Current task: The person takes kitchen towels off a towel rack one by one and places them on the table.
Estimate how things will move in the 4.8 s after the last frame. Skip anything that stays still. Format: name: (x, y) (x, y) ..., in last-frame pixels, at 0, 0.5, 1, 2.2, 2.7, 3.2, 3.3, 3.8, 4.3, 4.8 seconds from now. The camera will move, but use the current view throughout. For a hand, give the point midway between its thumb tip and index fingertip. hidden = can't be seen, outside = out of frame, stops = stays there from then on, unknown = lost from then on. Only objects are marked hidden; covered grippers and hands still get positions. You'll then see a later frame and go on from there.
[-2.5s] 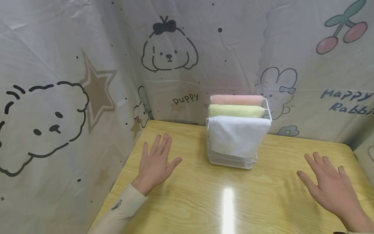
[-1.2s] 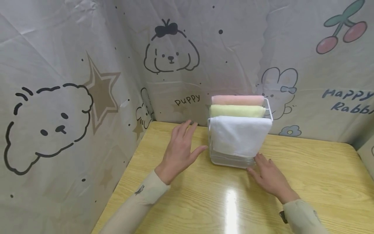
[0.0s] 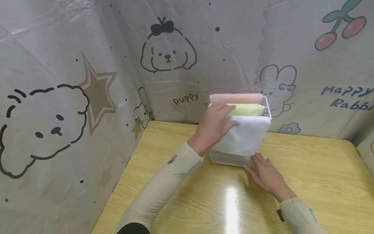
white towel: (240, 135) (240, 135) (239, 134) (242, 127) (244, 119) (245, 115) (244, 115) (241, 120) (234, 133) (232, 148)
left hand: (235, 115) (238, 121) (238, 120) (238, 109) (239, 101) (238, 95) (236, 95) (231, 100) (221, 108) (222, 130)

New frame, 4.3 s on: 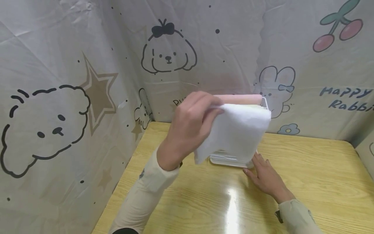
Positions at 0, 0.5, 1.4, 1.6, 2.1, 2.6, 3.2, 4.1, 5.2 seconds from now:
white towel: (234, 133) (232, 148) (228, 159) (227, 160) (228, 163) (228, 164) (227, 170) (228, 185) (223, 197)
left hand: (221, 108) (222, 130) (222, 145) (222, 146) (223, 149) (221, 150) (220, 160) (218, 186) (216, 215)

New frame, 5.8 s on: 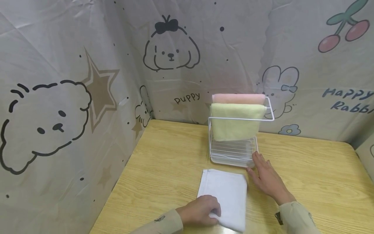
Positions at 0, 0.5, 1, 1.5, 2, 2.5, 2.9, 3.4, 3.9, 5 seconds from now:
left hand: (216, 216) (219, 205) (219, 189) (219, 177) (220, 170) (222, 161) (223, 158) (224, 152) (225, 146) (229, 129)

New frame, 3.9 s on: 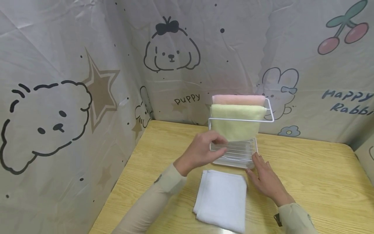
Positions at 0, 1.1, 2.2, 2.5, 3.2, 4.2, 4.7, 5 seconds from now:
left hand: (225, 147) (229, 130) (232, 117) (233, 113) (233, 108) (234, 105) (235, 109) (235, 109)

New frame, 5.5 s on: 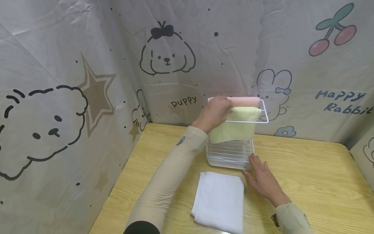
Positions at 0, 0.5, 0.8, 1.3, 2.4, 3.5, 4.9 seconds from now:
yellow towel: (234, 124) (234, 121) (233, 116) (232, 108) (224, 105) (203, 109) (178, 121)
left hand: (231, 110) (230, 104) (228, 98) (225, 91) (212, 90) (191, 94) (166, 103)

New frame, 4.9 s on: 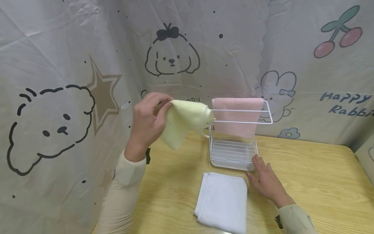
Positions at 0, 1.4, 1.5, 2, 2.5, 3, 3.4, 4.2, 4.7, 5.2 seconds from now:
yellow towel: (184, 120) (179, 152) (179, 153) (181, 155) (182, 161) (181, 165) (182, 169) (182, 175) (183, 177) (185, 181)
left hand: (172, 103) (173, 136) (173, 136) (176, 141) (177, 148) (176, 153) (176, 159) (174, 169) (174, 173) (174, 182)

